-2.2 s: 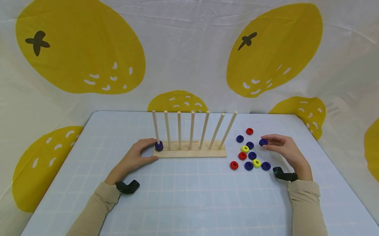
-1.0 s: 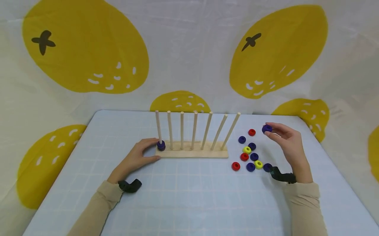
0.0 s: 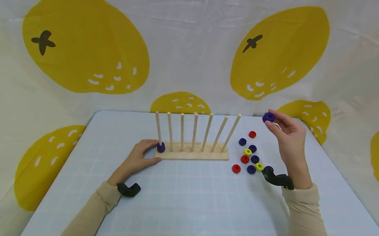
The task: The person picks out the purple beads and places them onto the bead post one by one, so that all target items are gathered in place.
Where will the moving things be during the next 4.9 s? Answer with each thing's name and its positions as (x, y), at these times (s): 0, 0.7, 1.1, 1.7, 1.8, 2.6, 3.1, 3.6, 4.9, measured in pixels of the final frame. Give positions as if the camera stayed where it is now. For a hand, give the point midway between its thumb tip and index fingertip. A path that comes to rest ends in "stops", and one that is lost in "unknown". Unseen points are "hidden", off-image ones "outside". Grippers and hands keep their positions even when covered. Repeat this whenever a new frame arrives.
purple bead: (268, 118) (265, 104) (261, 98) (240, 90) (236, 89) (208, 82) (183, 85) (170, 91) (157, 109)
right hand: (271, 116) (266, 102) (260, 96) (237, 90) (233, 89) (204, 82) (181, 86) (170, 90) (156, 109)

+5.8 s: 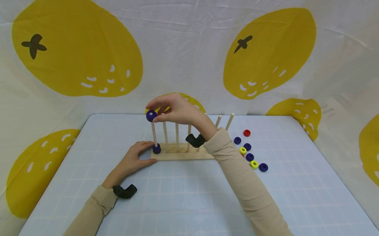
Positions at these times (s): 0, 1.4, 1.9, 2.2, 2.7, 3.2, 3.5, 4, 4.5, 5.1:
purple bead: (152, 116) (152, 123) (153, 131) (156, 144) stops
right hand: (148, 115) (149, 123) (150, 123) (148, 122) (150, 109) (165, 107) (177, 115) (200, 125) (225, 125) (252, 117)

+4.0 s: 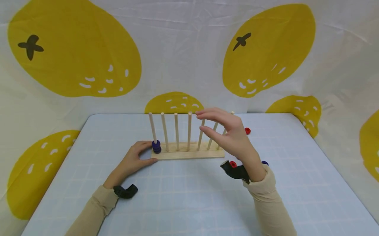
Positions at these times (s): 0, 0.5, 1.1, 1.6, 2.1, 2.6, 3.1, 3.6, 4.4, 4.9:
purple bead: (247, 145) (247, 145) (247, 145) (247, 145) (247, 145) (247, 145) (250, 148) (251, 149) (251, 143) (250, 136)
right hand: (199, 124) (225, 123) (252, 115) (258, 120) (253, 133) (249, 144) (251, 150) (252, 151) (250, 145) (248, 137)

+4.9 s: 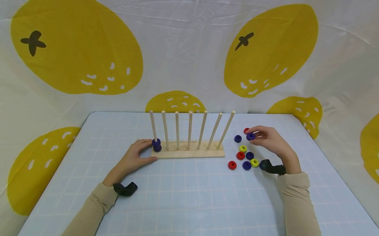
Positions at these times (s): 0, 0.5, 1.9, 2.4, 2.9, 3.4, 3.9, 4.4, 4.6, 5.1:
purple bead: (250, 136) (250, 129) (243, 124) (238, 124) (231, 120) (223, 112) (212, 103) (195, 96) (187, 95) (172, 97)
right hand: (249, 137) (247, 130) (242, 125) (237, 124) (231, 121) (223, 112) (211, 103) (192, 97) (185, 95) (169, 96)

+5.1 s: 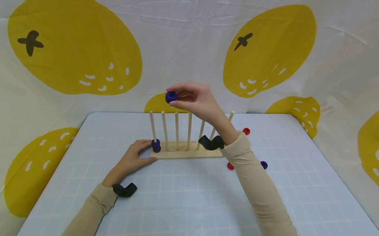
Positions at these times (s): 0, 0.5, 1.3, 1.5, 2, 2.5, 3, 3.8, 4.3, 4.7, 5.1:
purple bead: (171, 98) (161, 97) (151, 109) (151, 115) (151, 120) (155, 139) stops
right hand: (169, 97) (159, 97) (148, 110) (148, 115) (151, 119) (151, 119) (150, 117) (162, 103) (200, 109) (230, 113) (256, 116)

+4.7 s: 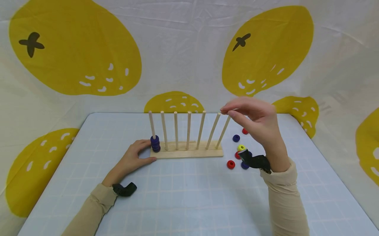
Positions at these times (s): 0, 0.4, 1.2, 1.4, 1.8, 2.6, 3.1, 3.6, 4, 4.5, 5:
purple bead: (262, 164) (262, 164) (262, 164) (262, 164) (262, 164) (262, 164) (262, 165) (262, 161) (262, 157) (260, 151) (259, 148)
right hand: (228, 112) (254, 115) (266, 147) (265, 154) (265, 164) (262, 165) (262, 165) (262, 162) (263, 157) (262, 152) (260, 147)

